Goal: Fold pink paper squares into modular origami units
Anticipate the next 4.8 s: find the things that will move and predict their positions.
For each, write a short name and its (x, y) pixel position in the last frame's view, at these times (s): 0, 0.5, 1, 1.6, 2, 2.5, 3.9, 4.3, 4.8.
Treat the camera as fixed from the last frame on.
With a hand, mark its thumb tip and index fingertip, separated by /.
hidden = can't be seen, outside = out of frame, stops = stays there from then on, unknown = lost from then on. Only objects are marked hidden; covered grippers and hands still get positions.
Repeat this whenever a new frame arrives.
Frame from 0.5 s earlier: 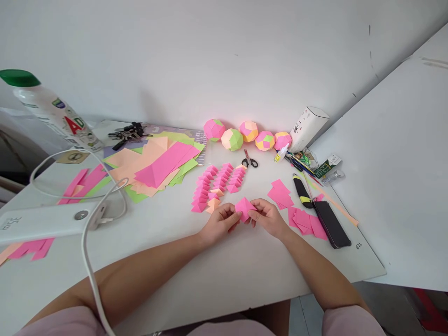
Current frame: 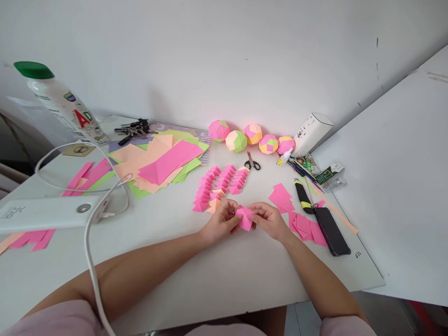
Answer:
left hand: (243, 214)/(239, 211) (246, 219)/(246, 214) (247, 219)/(246, 213) (247, 220)/(246, 214) (247, 217)/(244, 217) (245, 218)/(243, 221) (245, 218)/(242, 222) (246, 219)/(242, 224) (243, 213)/(234, 225)
right hand: (250, 216)/(247, 210) (249, 217)/(246, 212) (249, 218)/(247, 214) (250, 218)/(246, 214) (247, 222)/(243, 216) (249, 220)/(243, 219) (247, 221)/(243, 222) (247, 222)/(244, 224) (254, 216)/(251, 218)

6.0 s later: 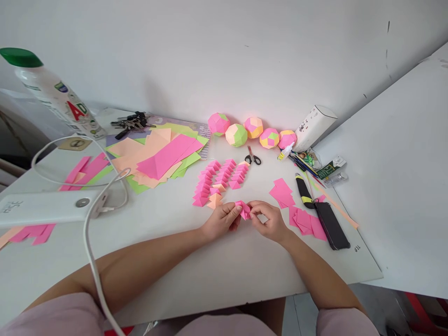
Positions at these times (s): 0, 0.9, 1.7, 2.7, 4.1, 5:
left hand: (242, 205)/(238, 223) (242, 205)/(237, 224) (242, 207)/(238, 206) (241, 206)/(238, 208) (244, 207)/(240, 215) (247, 215)/(252, 216)
right hand: (253, 214)/(250, 218) (248, 218)/(245, 212) (251, 212)/(244, 207) (253, 210)/(247, 207) (248, 219)/(239, 220) (246, 213)/(249, 217)

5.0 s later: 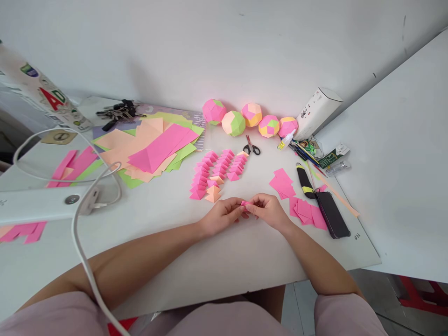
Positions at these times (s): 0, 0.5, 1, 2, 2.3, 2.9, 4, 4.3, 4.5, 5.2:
left hand: (247, 207)/(252, 208) (247, 208)/(250, 208) (247, 208)/(243, 212) (246, 206)/(238, 212) (246, 206)/(236, 212) (245, 202)/(242, 213) (242, 196)/(243, 204) (244, 201)/(248, 206) (245, 205)/(250, 209) (245, 206)/(247, 194)
right hand: (246, 205)/(249, 209) (245, 204)/(247, 204) (247, 203)/(246, 208) (252, 209)/(255, 213) (254, 210)/(256, 213) (250, 204)/(252, 204) (251, 206)/(246, 211) (247, 210)/(245, 212) (246, 210)/(246, 211) (246, 205)/(249, 199)

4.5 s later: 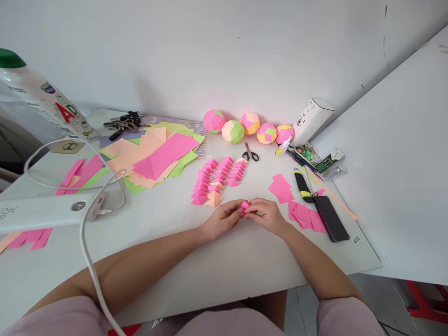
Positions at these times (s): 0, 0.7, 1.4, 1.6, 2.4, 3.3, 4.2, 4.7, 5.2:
left hand: (245, 209)/(250, 213) (244, 210)/(247, 199) (247, 210)/(250, 205) (245, 209)/(246, 203) (243, 205)/(236, 210) (245, 210)/(247, 203) stops
right hand: (246, 214)/(245, 215) (246, 210)/(248, 203) (249, 216)/(249, 218) (248, 211)/(247, 209) (249, 212)/(243, 208) (247, 211)/(244, 213) (248, 208)/(248, 204) (245, 212)/(246, 202) (248, 213)/(245, 200)

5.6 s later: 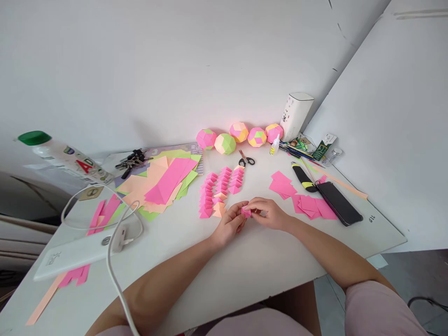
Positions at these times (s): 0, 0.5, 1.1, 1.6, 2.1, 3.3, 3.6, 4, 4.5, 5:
folded pink origami unit: (246, 213) (245, 210) (247, 206) (248, 203) (233, 192) stops
pink paper square: hidden hidden (280, 184) (280, 184) (280, 184) (283, 184) (281, 183) (263, 202) (252, 214) (246, 215)
left hand: (247, 213)/(250, 204) (244, 218)/(249, 203) (243, 206)/(240, 210) (263, 253)/(272, 237) (265, 260)/(272, 232) (265, 259)/(272, 232) (264, 257)/(271, 232) (252, 218)/(254, 204) (249, 210)/(246, 216) (249, 209)/(250, 218)
right hand: (253, 213)/(244, 212) (252, 209)/(246, 210) (252, 205)/(253, 207) (253, 202)/(253, 204) (238, 192)/(238, 194) (290, 193)/(282, 188) (286, 189)/(282, 184) (268, 193)/(271, 206) (258, 209)/(256, 212) (255, 224)/(251, 220)

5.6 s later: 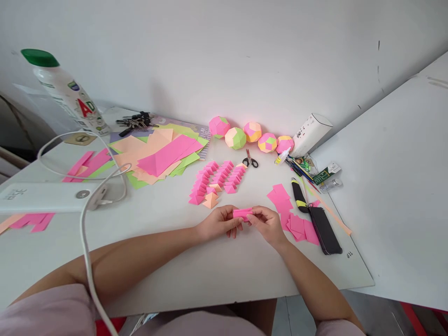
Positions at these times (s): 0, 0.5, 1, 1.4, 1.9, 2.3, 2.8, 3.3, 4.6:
left hand: (244, 218)/(242, 220) (244, 216)/(241, 222) (244, 218)/(243, 220) (244, 217)/(242, 220) (244, 217)/(242, 220) (243, 217)/(241, 221) (243, 218)/(242, 222) (245, 225)/(243, 231) (243, 223)/(239, 226)
right hand: (248, 216)/(247, 216) (249, 214)/(251, 204) (246, 214)/(247, 219) (247, 215)/(247, 219) (247, 215)/(247, 219) (246, 215)/(247, 220) (247, 215)/(247, 220) (248, 218)/(248, 222) (250, 225)/(248, 225)

